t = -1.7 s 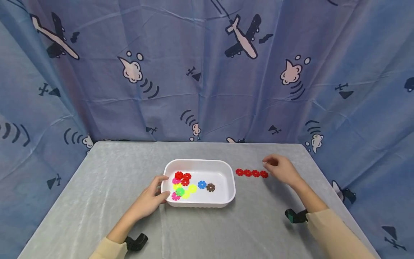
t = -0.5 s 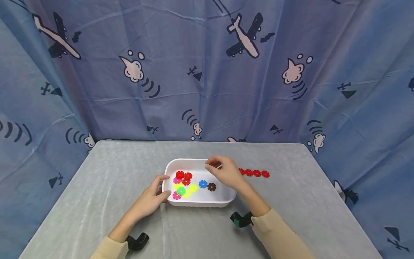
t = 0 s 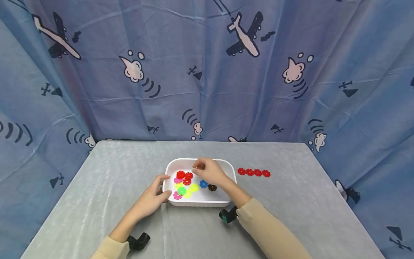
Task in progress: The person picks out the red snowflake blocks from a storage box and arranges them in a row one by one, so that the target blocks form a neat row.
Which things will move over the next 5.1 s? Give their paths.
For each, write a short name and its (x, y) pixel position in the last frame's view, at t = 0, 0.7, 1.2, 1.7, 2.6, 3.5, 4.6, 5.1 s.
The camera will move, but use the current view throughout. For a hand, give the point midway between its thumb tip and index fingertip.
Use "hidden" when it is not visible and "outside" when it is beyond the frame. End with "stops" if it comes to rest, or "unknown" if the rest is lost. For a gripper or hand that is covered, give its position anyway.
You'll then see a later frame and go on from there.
red snowflake block: (189, 175) (189, 175) (189, 177) (188, 179) (191, 173) (220, 171) (274, 168) (274, 174)
right hand: (200, 169) (196, 175) (196, 178) (195, 179) (200, 172) (230, 171) (282, 167) (283, 173)

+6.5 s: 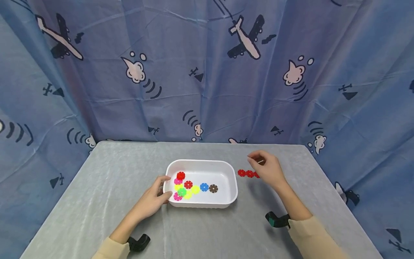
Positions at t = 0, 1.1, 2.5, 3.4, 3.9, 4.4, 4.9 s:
red snowflake block: (188, 184) (188, 184) (188, 184) (189, 184) (190, 183) (193, 179) (212, 171)
right hand: (255, 157) (204, 169) (196, 185) (198, 183) (197, 182) (201, 178) (220, 172)

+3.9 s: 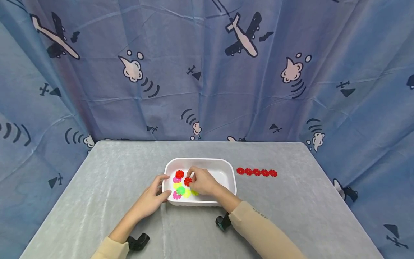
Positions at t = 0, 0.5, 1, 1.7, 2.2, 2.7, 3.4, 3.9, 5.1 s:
red snowflake block: (188, 181) (191, 177) (210, 169) (250, 162) (270, 164) (280, 170) (282, 174) hidden (282, 174)
right hand: (196, 181) (200, 177) (219, 170) (258, 161) (277, 163) (288, 170) (290, 172) (275, 165) (210, 167)

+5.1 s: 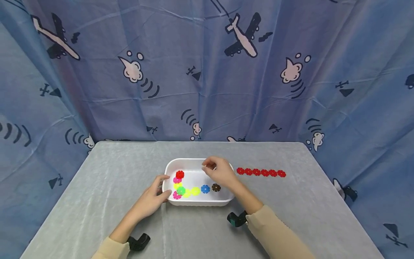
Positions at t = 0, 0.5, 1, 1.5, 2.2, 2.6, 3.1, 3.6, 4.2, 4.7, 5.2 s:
red snowflake block: (180, 174) (180, 174) (180, 173) (180, 175) (180, 175) (180, 177) (179, 178) (180, 175) (188, 172) (217, 164) (252, 162)
right hand: (210, 167) (194, 169) (187, 173) (188, 175) (188, 175) (187, 178) (188, 178) (191, 175) (198, 171) (226, 163) (261, 160)

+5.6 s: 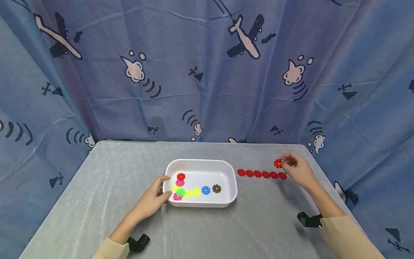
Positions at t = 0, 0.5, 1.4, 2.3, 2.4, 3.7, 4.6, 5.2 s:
red snowflake block: (278, 163) (290, 171) (291, 176) hidden hidden (292, 176) stops
right hand: (287, 160) (299, 167) (301, 173) (278, 156) (271, 157) (199, 165) (188, 175) (189, 178)

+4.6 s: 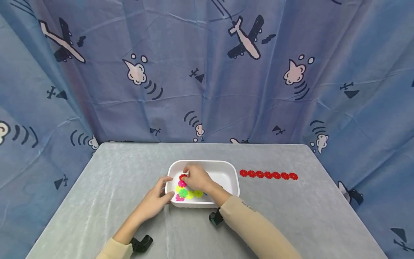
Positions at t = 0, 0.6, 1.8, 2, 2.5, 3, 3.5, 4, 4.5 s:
red snowflake block: (183, 177) (183, 178) (186, 177) (191, 177) (207, 174) (238, 171) (267, 167) (293, 165) (301, 172)
right hand: (190, 176) (191, 179) (193, 177) (198, 176) (215, 175) (246, 171) (274, 166) (300, 163) (308, 170)

